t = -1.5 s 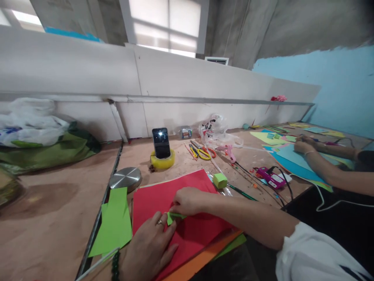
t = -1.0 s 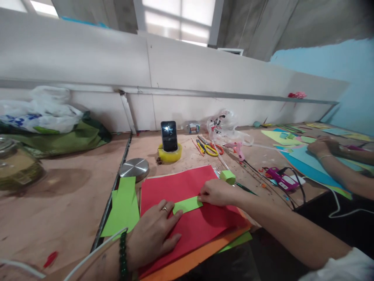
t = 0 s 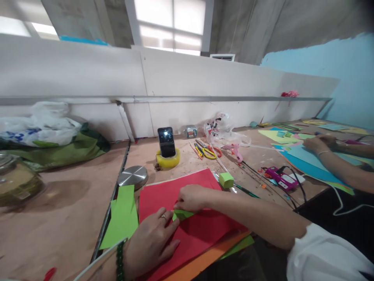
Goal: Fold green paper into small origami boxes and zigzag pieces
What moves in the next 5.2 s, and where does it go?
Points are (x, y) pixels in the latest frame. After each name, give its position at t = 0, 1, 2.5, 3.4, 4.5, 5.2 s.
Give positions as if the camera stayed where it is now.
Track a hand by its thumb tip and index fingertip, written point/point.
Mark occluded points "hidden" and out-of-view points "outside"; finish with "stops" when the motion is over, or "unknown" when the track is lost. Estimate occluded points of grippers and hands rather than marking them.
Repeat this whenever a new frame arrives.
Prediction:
creased green origami paper: (182, 214) (185, 212) (180, 210) (183, 207) (172, 202) (180, 211)
left hand: (173, 237)/(179, 221) (179, 219)/(177, 218) (171, 220)/(173, 218) (178, 226)/(173, 225) (170, 203)/(167, 199) (172, 211)/(178, 199)
right hand: (175, 208)/(181, 208) (194, 219)/(190, 207) (174, 208)/(184, 202) (195, 210)/(190, 197) (178, 192)/(176, 177) (184, 197)/(180, 193)

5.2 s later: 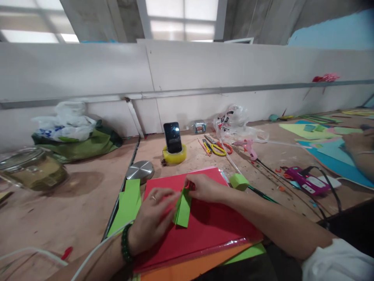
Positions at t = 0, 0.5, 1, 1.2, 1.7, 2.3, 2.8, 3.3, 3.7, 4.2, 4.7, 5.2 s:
creased green origami paper: (183, 208) (184, 205) (183, 206) (184, 206) (184, 208) (184, 207) (177, 199) (169, 192) (171, 193) (172, 194) (170, 195) (168, 195)
left hand: (174, 208)/(181, 196) (189, 247)/(191, 233) (185, 258)/(190, 242) (185, 247)/(189, 238) (176, 208)/(179, 208) (171, 212)/(171, 220) (173, 201)/(175, 198) (173, 192)/(173, 187) (172, 195)/(176, 191) (173, 194)/(177, 194) (167, 191)/(171, 192) (165, 188)/(170, 192)
right hand: (189, 194)/(185, 189) (192, 207)/(187, 192) (191, 211)/(182, 188) (192, 196)/(184, 186) (190, 186)/(186, 191) (186, 190)/(185, 189) (182, 190)/(176, 173) (172, 205)/(175, 196) (176, 193)/(175, 185) (178, 183)/(178, 171) (176, 200)/(169, 188) (181, 200)/(186, 195)

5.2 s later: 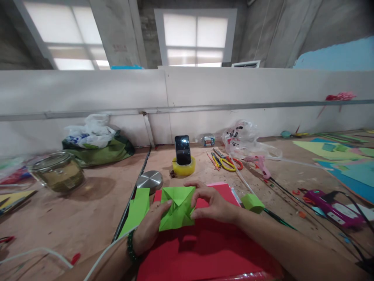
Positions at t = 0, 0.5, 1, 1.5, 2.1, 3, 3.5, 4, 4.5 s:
creased green origami paper: (177, 208) (187, 211) (190, 219) (189, 219) (186, 199) (190, 228) (190, 218) (190, 234) (191, 231)
left hand: (174, 200)/(178, 205) (182, 206)/(182, 220) (179, 210)/(175, 208) (172, 203)/(174, 208) (180, 201)/(185, 202) (185, 219)/(177, 214) (180, 220)/(188, 208) (185, 225)/(185, 229) (182, 227)/(182, 222)
right hand: (191, 215)/(196, 209) (198, 204)/(187, 183) (191, 216)/(188, 210) (193, 224)/(185, 215) (188, 202)/(187, 197) (195, 214)/(196, 207) (198, 206)/(199, 205) (200, 217)/(195, 218) (192, 215)/(194, 214)

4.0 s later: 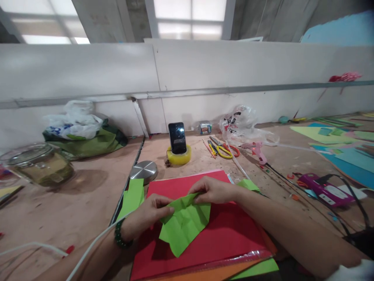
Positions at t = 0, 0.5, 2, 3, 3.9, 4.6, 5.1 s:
creased green origami paper: (185, 222) (186, 219) (180, 215) (184, 210) (183, 220) (184, 223) (173, 197)
left hand: (180, 215)/(180, 218) (177, 217)/(177, 211) (173, 206)/(164, 216) (178, 202)/(171, 198) (178, 204)/(175, 197) (181, 206)/(181, 212) (170, 188)/(172, 188)
right hand: (195, 206)/(190, 207) (187, 205)/(189, 203) (195, 197)/(191, 195) (181, 193)/(178, 174) (177, 197)/(174, 186) (179, 201)/(172, 187) (178, 187)/(179, 179)

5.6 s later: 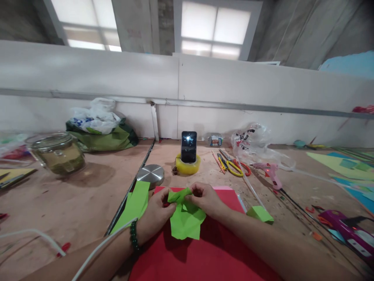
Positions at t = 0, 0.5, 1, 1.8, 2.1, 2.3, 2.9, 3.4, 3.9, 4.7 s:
creased green origami paper: (186, 213) (186, 213) (185, 216) (185, 214) (185, 213) (187, 217) (186, 213) (188, 221) (192, 224) (189, 230)
left hand: (178, 205)/(175, 203) (183, 204)/(185, 200) (183, 205)/(187, 200) (179, 205)/(188, 200) (179, 205)/(187, 202) (178, 206)/(187, 206) (179, 207)/(187, 207) (178, 207)/(185, 206) (182, 208)/(182, 211) (180, 209)/(183, 212)
right hand: (184, 198)/(189, 196) (186, 201)/(187, 198) (186, 201)/(183, 189) (191, 210)/(189, 203) (192, 210)/(196, 209) (192, 210)/(196, 208) (192, 210)/(195, 207) (190, 204)/(186, 203) (188, 207)/(186, 206) (188, 207)/(187, 211)

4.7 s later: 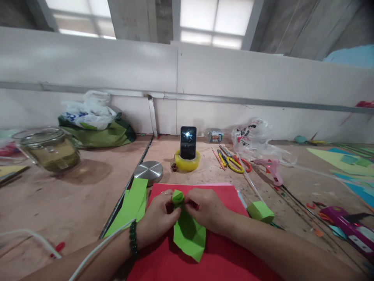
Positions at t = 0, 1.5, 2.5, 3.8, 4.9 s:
right hand: (187, 205)/(185, 209) (188, 203)/(187, 207) (188, 203)/(187, 207) (189, 205)/(186, 205) (189, 207)/(193, 212)

